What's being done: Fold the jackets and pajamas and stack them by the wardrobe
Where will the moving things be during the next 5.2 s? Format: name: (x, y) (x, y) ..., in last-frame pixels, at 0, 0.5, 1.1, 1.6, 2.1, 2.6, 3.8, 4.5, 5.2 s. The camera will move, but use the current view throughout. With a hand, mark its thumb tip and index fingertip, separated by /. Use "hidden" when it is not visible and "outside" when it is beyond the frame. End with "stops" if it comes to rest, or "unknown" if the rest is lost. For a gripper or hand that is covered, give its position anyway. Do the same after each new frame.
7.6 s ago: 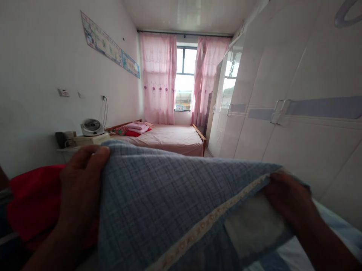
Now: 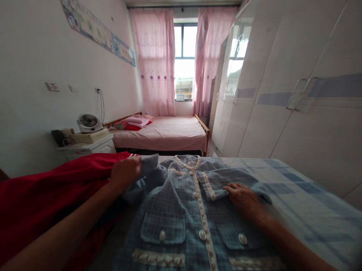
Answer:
light blue tweed jacket: (198, 211) (198, 217) (196, 214) (198, 215) (192, 220) (192, 222) (196, 216) (200, 219) (197, 205)
left hand: (139, 160)/(138, 162) (119, 153)/(116, 141) (155, 199)/(163, 203) (159, 225)/(165, 213) (134, 200)/(132, 192) (120, 173)/(114, 172) (145, 215)/(164, 198) (142, 205)/(157, 195) (163, 172)/(164, 164)
right hand: (232, 194)/(223, 191) (263, 161)/(253, 161) (250, 214)/(246, 199) (268, 209)/(260, 205) (214, 226)/(206, 210) (212, 233)/(204, 218) (271, 241)/(258, 222) (268, 259)/(272, 269) (224, 170)/(221, 165)

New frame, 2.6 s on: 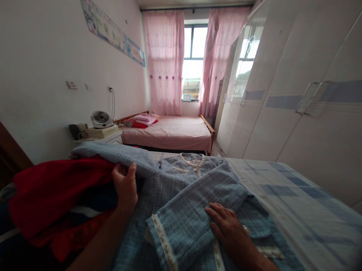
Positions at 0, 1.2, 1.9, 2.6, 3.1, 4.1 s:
light blue tweed jacket: (195, 211) (199, 207) (202, 209) (199, 199) (197, 194) (205, 260)
left hand: (135, 163)/(129, 162) (152, 203)/(170, 189) (150, 193)/(164, 186) (169, 167)/(170, 160) (167, 158)/(169, 156) (113, 261)/(117, 267)
right hand: (213, 223)/(206, 210) (268, 233)/(257, 217) (264, 248)/(267, 259) (228, 169)/(225, 164) (222, 158)/(223, 157) outside

